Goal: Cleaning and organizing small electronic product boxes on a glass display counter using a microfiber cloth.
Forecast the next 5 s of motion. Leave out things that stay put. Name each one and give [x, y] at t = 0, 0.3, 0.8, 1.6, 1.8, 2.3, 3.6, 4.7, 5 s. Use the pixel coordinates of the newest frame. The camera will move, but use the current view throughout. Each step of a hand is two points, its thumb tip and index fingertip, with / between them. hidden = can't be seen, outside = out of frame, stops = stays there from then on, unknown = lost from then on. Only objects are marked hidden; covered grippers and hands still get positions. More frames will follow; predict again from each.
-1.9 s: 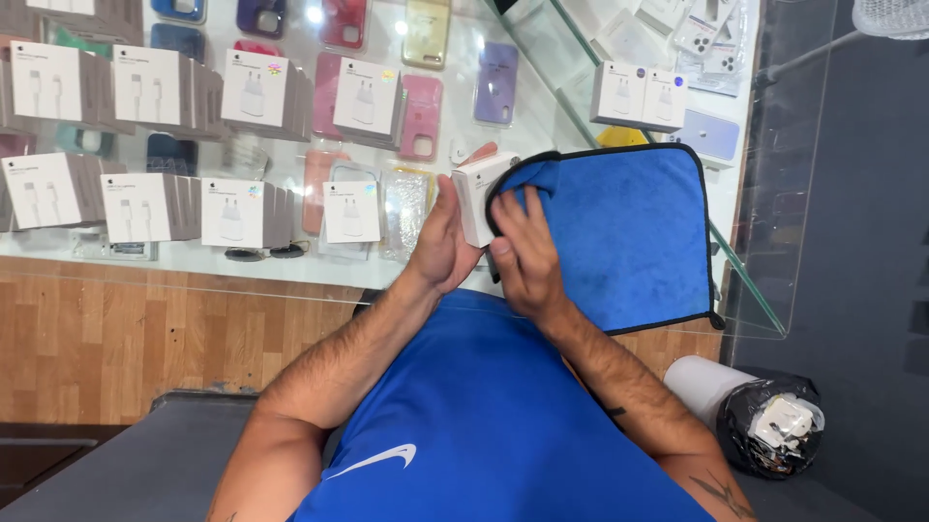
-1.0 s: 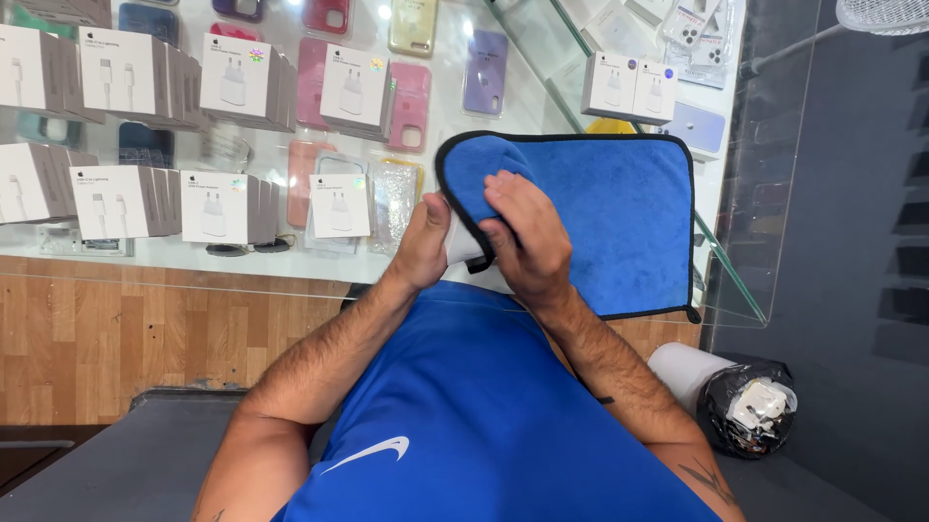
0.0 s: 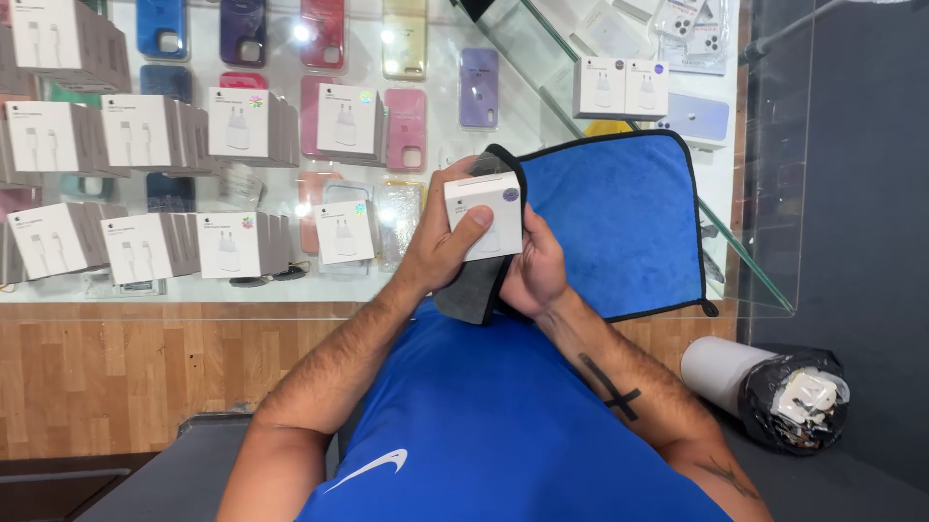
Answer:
blue and gray microfiber cloth: [595, 228] [596, 224] [609, 228] [621, 227] [619, 227] [615, 235] [607, 223] [602, 234] [608, 230]
white power adapter box: [485, 216] [474, 203] [493, 135] [562, 83] stops
white power adapter box: [347, 119] [347, 119] [347, 119] [347, 119] [347, 119] [347, 119] [489, 195] [472, 203] [470, 187]
left hand: [491, 209]/[479, 169] [473, 193]/[462, 171] [501, 131]/[475, 98] [565, 121]/[539, 53] [570, 119]/[543, 53] [568, 126]/[530, 76] [484, 217]/[454, 144] [482, 199]/[465, 142] [467, 196]/[441, 139]
right hand: [523, 202]/[481, 197] [518, 206]/[474, 204] [619, 240]/[599, 239] [611, 244]/[597, 265] [609, 244]/[596, 262] [613, 248]/[595, 251] [565, 189]/[535, 169] [537, 177]/[506, 187] [548, 196]/[524, 189]

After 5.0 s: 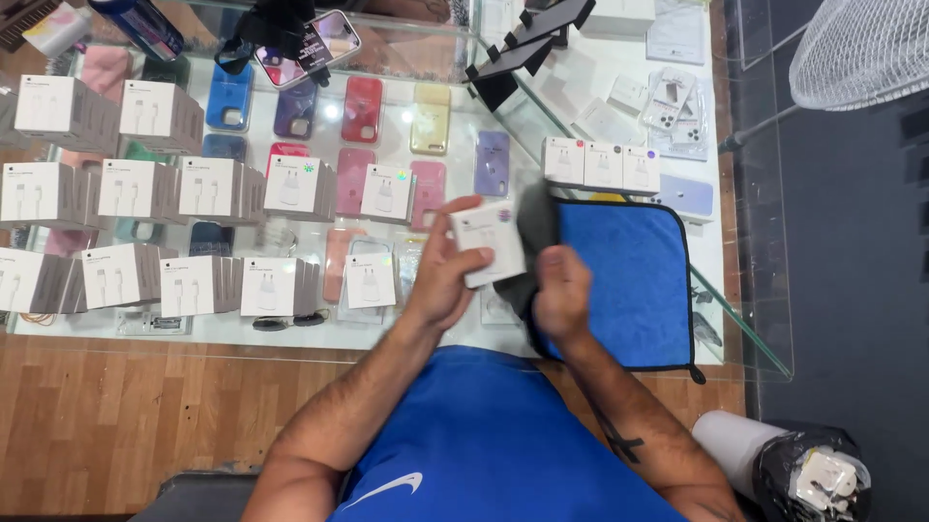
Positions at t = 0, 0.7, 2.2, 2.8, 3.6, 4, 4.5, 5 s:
blue and gray microfiber cloth: [610, 283] [602, 278] [667, 354] [615, 306] [611, 304] [607, 295] [622, 274] [610, 280]
white power adapter box: [489, 242] [483, 268] [500, 179] [521, 161] stops
white power adapter box: [386, 191] [386, 191] [386, 191] [386, 191] [395, 198] [409, 190] [555, 245] [521, 235]
left hand: [487, 249]/[467, 202] [443, 253]/[491, 197] [518, 199]/[485, 144] [527, 162]/[507, 128] [414, 212]/[374, 168] [432, 210]/[375, 149] [562, 279]/[533, 204] [548, 277]/[512, 212]
right hand: [556, 252]/[536, 245] [498, 290]/[497, 248] [751, 380]/[749, 365] [574, 296]/[555, 300] [578, 281]/[556, 283] [595, 266]/[567, 252] [587, 241]/[551, 218] [585, 257]/[547, 236]

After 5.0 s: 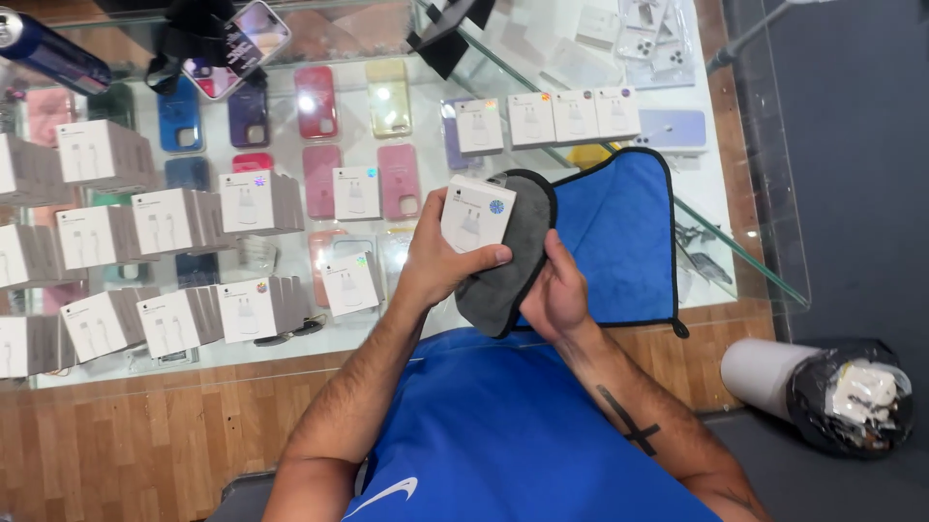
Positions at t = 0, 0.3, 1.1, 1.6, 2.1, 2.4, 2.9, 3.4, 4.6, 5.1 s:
blue and gray microfiber cloth: [581, 246] [583, 246] [572, 245] [561, 247] [576, 242] [573, 243] [572, 240] [572, 241] [554, 247] [528, 256]
white power adapter box: [478, 216] [459, 229] [429, 227] [454, 276] [403, 177] [433, 137] [443, 132] [445, 127] [439, 133] [439, 133]
white power adapter box: [357, 193] [357, 193] [357, 193] [357, 193] [357, 193] [357, 193] [357, 193] [357, 193] [407, 200] [418, 220]
left hand: [510, 257]/[466, 192] [488, 242]/[460, 211] [369, 209]/[412, 169] [413, 245]/[473, 211] [414, 163]/[395, 150] [423, 140]/[402, 112] [466, 162]/[425, 119] [467, 157]/[430, 120] [422, 201]/[405, 184] [354, 236]/[414, 189]
right hand: [550, 227]/[508, 211] [569, 226]/[531, 209] [527, 261]/[513, 252] [465, 280]/[447, 255] [551, 248]/[533, 251] [541, 251]/[522, 256] [539, 249]/[522, 253] [540, 249]/[522, 251] [553, 234]/[543, 218] [414, 308]/[403, 268]

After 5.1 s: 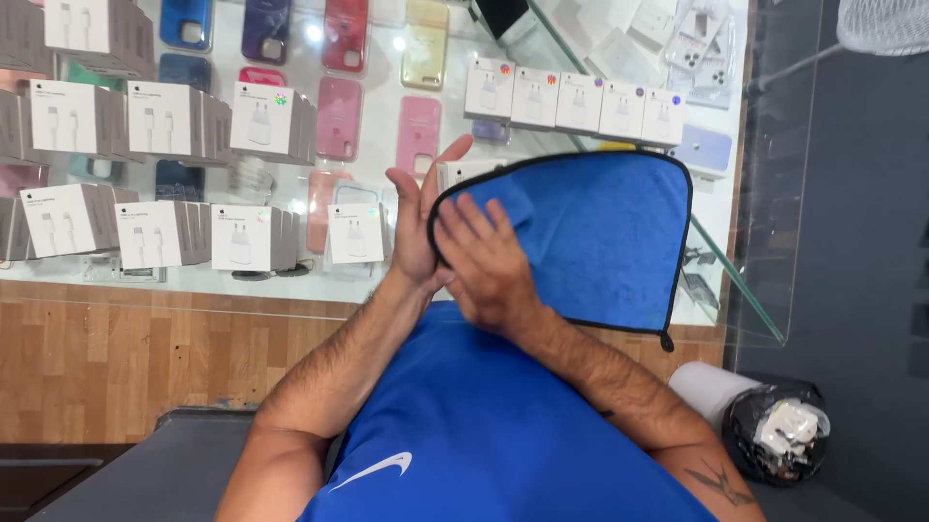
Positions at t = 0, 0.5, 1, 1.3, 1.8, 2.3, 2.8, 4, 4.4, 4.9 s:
blue and gray microfiber cloth: [573, 236] [578, 238] [594, 241] [583, 241] [585, 236] [602, 242] [621, 248] [623, 246] [669, 262] [741, 238]
white power adapter box: [462, 175] [468, 199] [475, 226] [508, 229] [488, 193] [418, 105] [437, 80] [443, 90] stops
left hand: [391, 176]/[460, 142] [435, 209]/[477, 188] [460, 220]/[481, 179] [493, 224]/[504, 190] [471, 180]/[486, 160] [420, 91]/[396, 63] [437, 74]/[412, 46] [544, 228]/[541, 180] [550, 322]/[555, 290] [532, 280]/[518, 262]
right hand: [440, 266]/[438, 222] [460, 245]/[453, 203] [539, 225]/[522, 187] [551, 206]/[511, 199] [540, 223]/[496, 222] [561, 244]/[558, 264] [586, 251]/[593, 278] [593, 250]/[580, 262] [650, 264]/[639, 278] [730, 241]/[740, 267]

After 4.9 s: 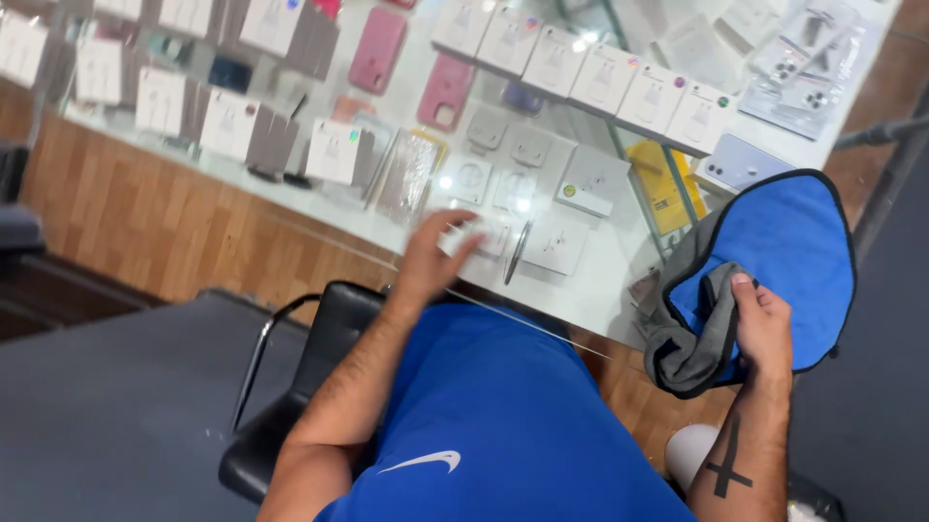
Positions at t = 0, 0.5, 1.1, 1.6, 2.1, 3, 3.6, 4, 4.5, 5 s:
blue and gray microfiber cloth: [755, 276] [767, 272] [771, 267] [774, 266] [782, 282] [796, 327] [765, 297] [752, 292] [746, 297] [739, 280]
white power adapter box: [334, 151] [334, 151] [332, 136] [554, 252] [635, 295] [610, 351] [622, 322] [628, 310] [665, 335] [525, 206]
left hand: [477, 238]/[472, 217] [361, 166]/[305, 141] [353, 152]/[310, 115] [561, 259]/[557, 222] [644, 318]/[626, 245] [600, 279]/[658, 271] [647, 341]/[660, 276] [628, 331]/[631, 267] [673, 374]/[676, 306] [539, 217]/[512, 197]
right hand: [740, 276]/[741, 309] [750, 273]/[756, 309] [768, 274]/[760, 306] [816, 296]/[811, 282] [802, 303]/[793, 309] [630, 352]/[638, 309] [673, 337]/[664, 305] [682, 320]/[659, 290] [703, 307]/[643, 291] [779, 320]/[743, 316]

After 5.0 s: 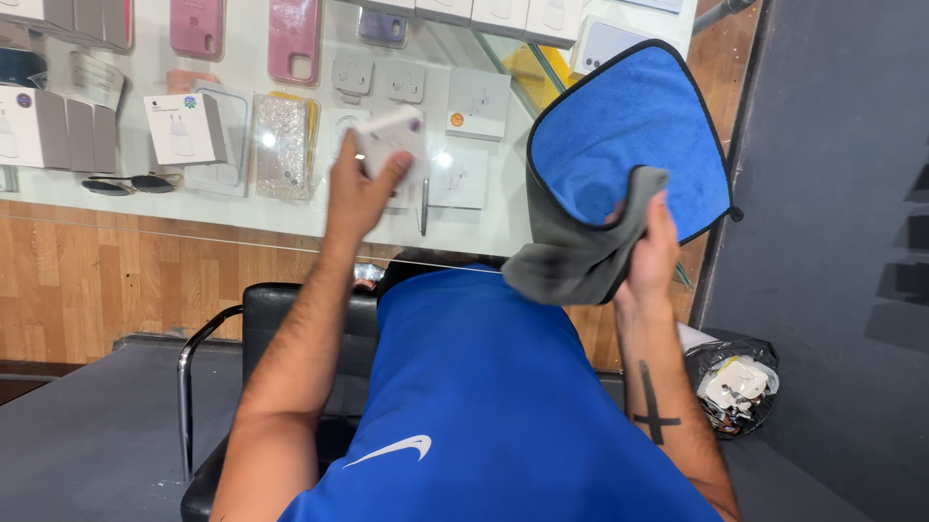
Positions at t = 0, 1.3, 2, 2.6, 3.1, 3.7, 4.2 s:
white power adapter box: [392, 145] [269, 29] stops
white power adapter box: [181, 129] [181, 129] [200, 127] [540, 196] [533, 187] [524, 198] [485, 193]
left hand: [412, 154]/[381, 140] [310, 57]/[216, 39] [246, 150]/[165, 133] [538, 252]/[506, 163] [532, 230]/[495, 150] [488, 216]/[475, 185] [481, 188]/[473, 141]
right hand: [662, 195]/[632, 201] [642, 199]/[620, 210] [652, 203]/[626, 204] [593, 192]/[544, 170] [590, 192]/[535, 166] [561, 196]/[538, 191] [590, 194]/[574, 186]

